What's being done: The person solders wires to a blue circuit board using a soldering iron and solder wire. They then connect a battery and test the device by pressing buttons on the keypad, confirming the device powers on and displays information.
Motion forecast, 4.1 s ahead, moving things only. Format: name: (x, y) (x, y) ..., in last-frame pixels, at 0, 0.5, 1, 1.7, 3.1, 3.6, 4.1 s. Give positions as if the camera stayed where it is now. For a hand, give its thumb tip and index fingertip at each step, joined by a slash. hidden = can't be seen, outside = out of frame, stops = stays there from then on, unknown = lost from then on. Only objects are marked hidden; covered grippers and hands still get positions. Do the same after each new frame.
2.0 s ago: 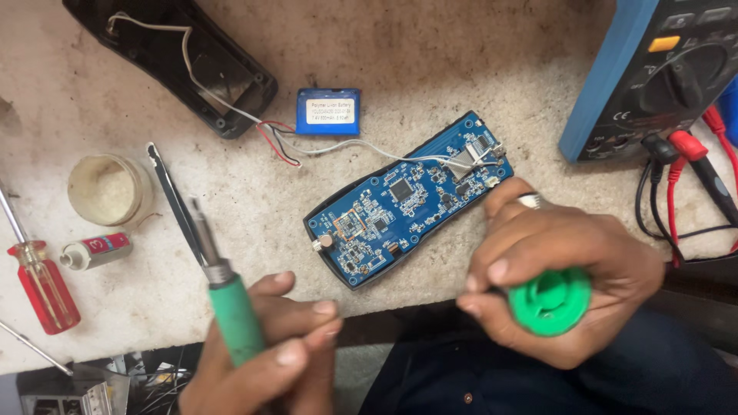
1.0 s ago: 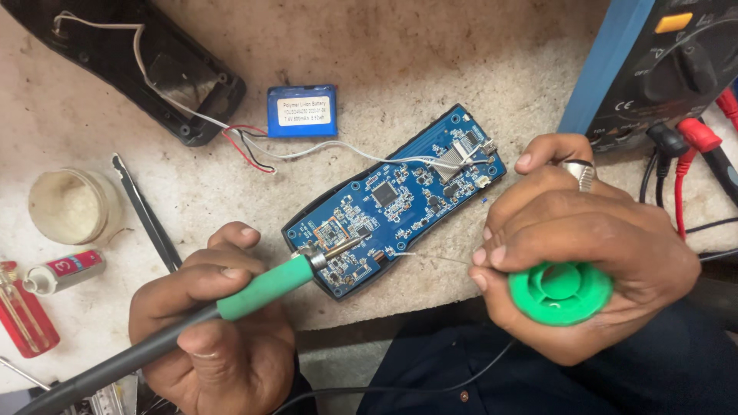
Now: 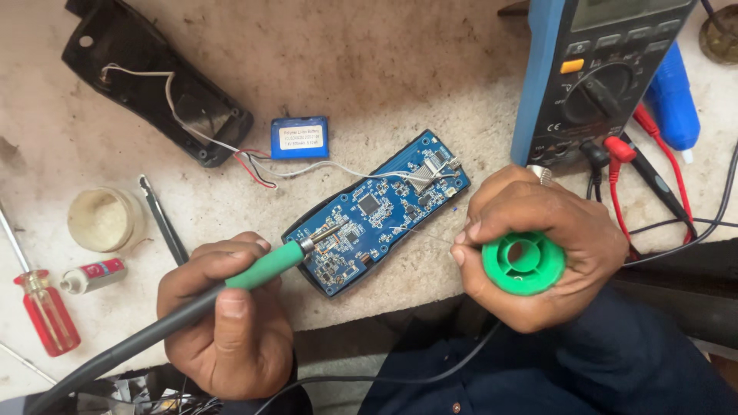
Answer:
green-handled soldering iron: (264, 267) (298, 250) (313, 253) (333, 249) (351, 268) (350, 267) (304, 249)
green solder wire spool: (522, 261) (531, 254) (531, 258) (522, 261) (506, 266) (513, 266) (513, 265)
left hand: (232, 294)/(232, 262) (267, 265)/(258, 243) (289, 268)/(274, 248) (314, 261)/(302, 247) (344, 280)/(316, 267) (343, 281)/(313, 268) (271, 272)/(260, 254)
right hand: (457, 246)/(480, 230) (467, 242)/(492, 221) (472, 242)/(496, 222) (465, 241)/(488, 224) (452, 247)/(471, 225) (455, 248)/(477, 226) (457, 245)/(479, 223)

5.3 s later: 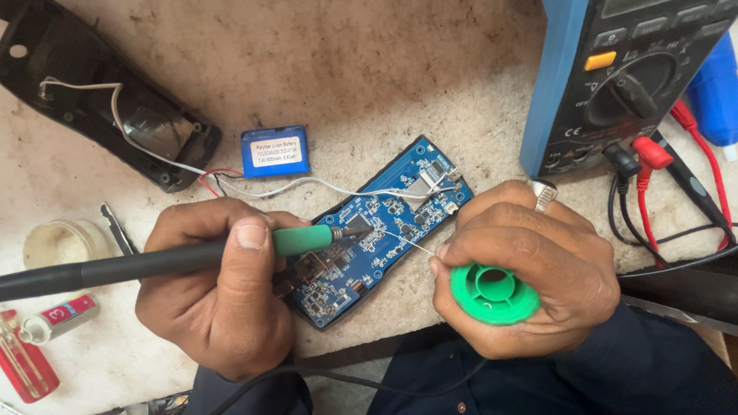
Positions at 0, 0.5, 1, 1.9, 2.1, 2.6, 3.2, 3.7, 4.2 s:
green-handled soldering iron: (297, 241) (298, 241) (301, 244) (284, 273) (285, 270) (257, 265) (295, 223) (293, 215) (293, 212)
green solder wire spool: (495, 292) (493, 291) (486, 288) (500, 291) (499, 290) (502, 288) (490, 264) (498, 254) (488, 252)
left hand: (244, 221)/(252, 225) (245, 221)/(250, 219) (249, 228)/(257, 232) (221, 271)/(225, 268) (221, 265)/(228, 265) (189, 280)/(189, 264) (244, 215)/(250, 213) (243, 203)/(254, 208) (242, 200)/(252, 198)
right hand: (434, 262)/(451, 246) (433, 263)/(449, 247) (429, 261)/(443, 244) (436, 259)/(456, 240) (434, 259)/(455, 237) (435, 253)/(460, 234) (427, 229)/(455, 212) (430, 226)/(461, 195) (427, 220)/(453, 198)

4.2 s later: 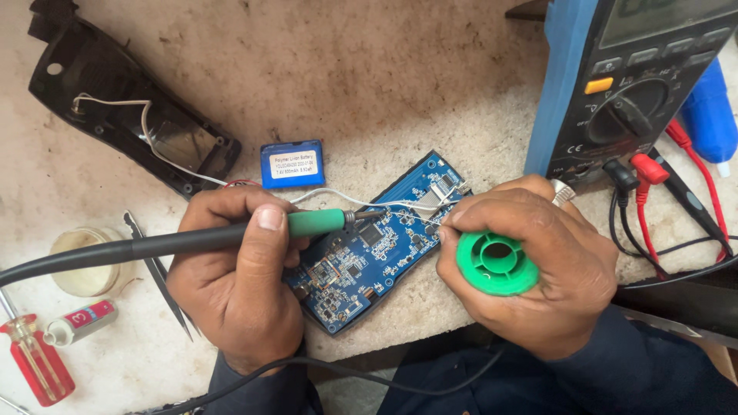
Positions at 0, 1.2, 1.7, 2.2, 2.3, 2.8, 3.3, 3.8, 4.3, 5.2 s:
green solder wire spool: (497, 262) (499, 281) (469, 277) (481, 277) (482, 273) (478, 269) (480, 268) (475, 271) (474, 271) (485, 265)
right hand: (438, 231)/(464, 210) (437, 240)/(464, 225) (437, 230)/(443, 232) (422, 231)/(446, 226) (424, 229)/(447, 223) (422, 226)/(442, 220) (420, 229)/(442, 220) (423, 226)/(436, 224) (418, 230)/(435, 224) (422, 227)/(447, 215)

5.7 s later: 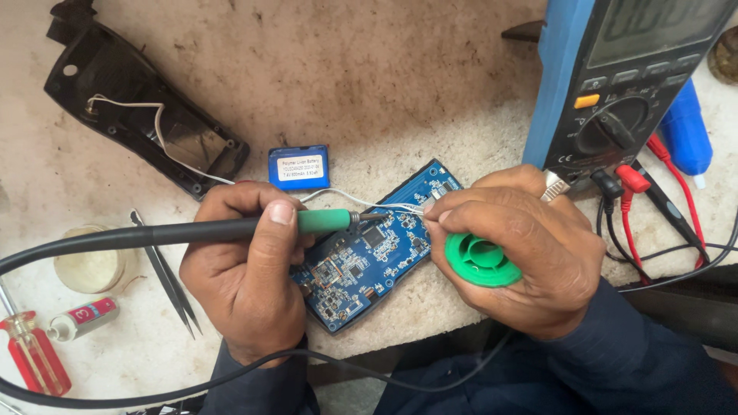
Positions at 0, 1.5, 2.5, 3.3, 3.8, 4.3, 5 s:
green-handled soldering iron: (319, 220) (320, 220) (285, 303) (313, 314) (328, 305) (333, 294) (335, 292)
green solder wire spool: (481, 259) (482, 257) (492, 271) (506, 251) (505, 244) (484, 249) (471, 250)
blue circuit board in black case: (381, 244) (381, 244) (366, 250) (356, 246) stops
left hand: (278, 202)/(283, 202) (276, 204)/(281, 204) (338, 347)/(326, 310) (313, 341)/(290, 313) (320, 337)/(308, 314) (323, 325)/(312, 307) (327, 324)/(314, 303)
right hand: (422, 225)/(448, 212) (418, 225)/(446, 209) (432, 234)/(458, 229) (451, 242)/(479, 200) (449, 210)/(477, 191) (442, 220)/(446, 213) (430, 213)/(440, 217)

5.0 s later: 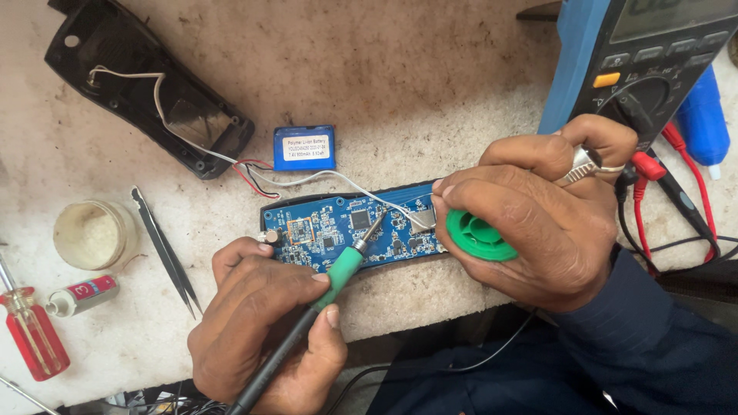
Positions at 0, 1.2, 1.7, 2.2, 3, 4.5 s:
green-handled soldering iron: (338, 274) (337, 274) (333, 280) (331, 283) (334, 277) (320, 287)
left hand: (329, 307)/(316, 285) (327, 303)/(314, 283) (325, 303)/(310, 285) (320, 311)/(304, 291) (326, 301)/(314, 284) (311, 309)/(295, 286)
right hand: (437, 196)/(449, 198) (445, 195)/(455, 187) (445, 195)/(456, 187) stops

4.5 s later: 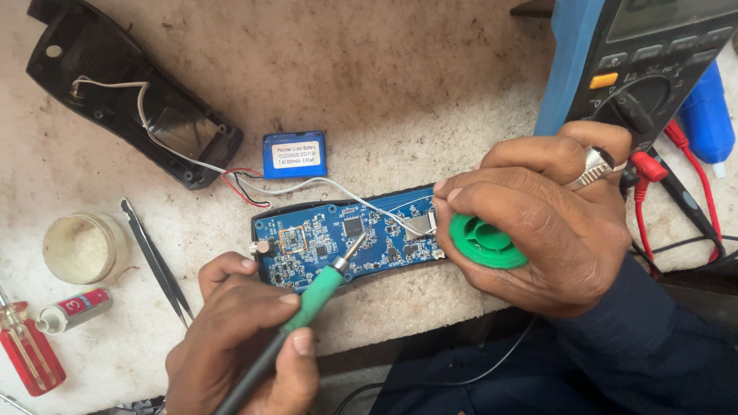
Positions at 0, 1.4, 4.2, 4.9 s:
green-handled soldering iron: (312, 299) (336, 292) hidden (304, 365)
green solder wire spool: (487, 241) (504, 242) hidden outside
left hand: (304, 321)/(287, 299) (340, 320)/(321, 292) unknown
right hand: (443, 203)/(454, 193) (452, 204)/(467, 190) outside outside

